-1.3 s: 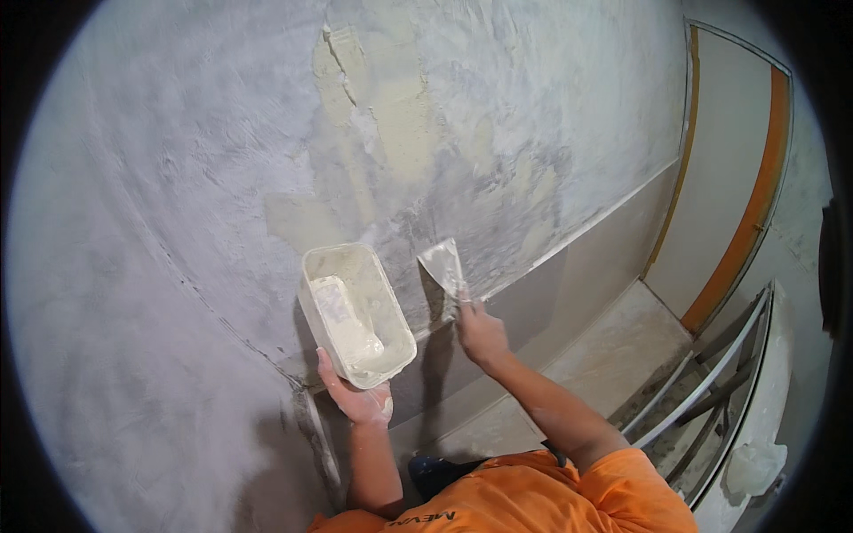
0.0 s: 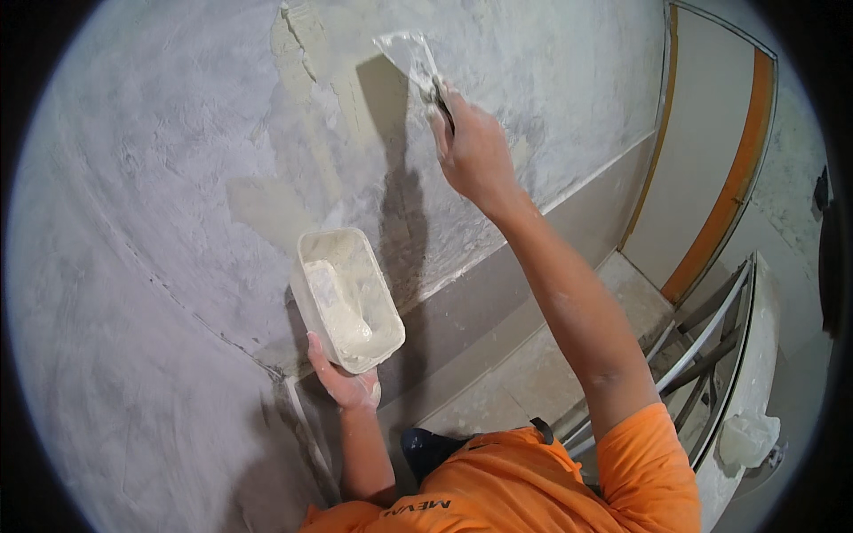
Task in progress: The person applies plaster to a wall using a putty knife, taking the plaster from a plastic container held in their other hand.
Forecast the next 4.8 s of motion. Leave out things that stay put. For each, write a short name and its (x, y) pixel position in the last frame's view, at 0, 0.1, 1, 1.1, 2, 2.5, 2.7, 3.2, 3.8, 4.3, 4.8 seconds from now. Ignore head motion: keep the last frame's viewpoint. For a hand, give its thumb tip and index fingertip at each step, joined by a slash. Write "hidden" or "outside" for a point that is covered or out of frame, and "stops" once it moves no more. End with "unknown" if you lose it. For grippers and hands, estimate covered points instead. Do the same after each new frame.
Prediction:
white plastic plaster container: (348, 300) (346, 303) (341, 307) (340, 307) hidden hidden (338, 303) (353, 300) (329, 309) (311, 312) (394, 309)
metal putty knife: (422, 76) (417, 75) (322, 24) (386, 134) (418, 151) (355, 71) (321, 60) (433, 251) (396, 352) (477, 331) (412, 304)
right hand: (433, 126)/(442, 93) (425, 126)/(436, 97) (351, 87)/(355, 45) (401, 192)/(404, 148) (432, 200)/(436, 160) (385, 136)/(386, 91) (353, 126)/(354, 81) (452, 286)/(448, 255) (439, 378)/(424, 353) (513, 360)/(502, 329) (452, 283)/(442, 247)

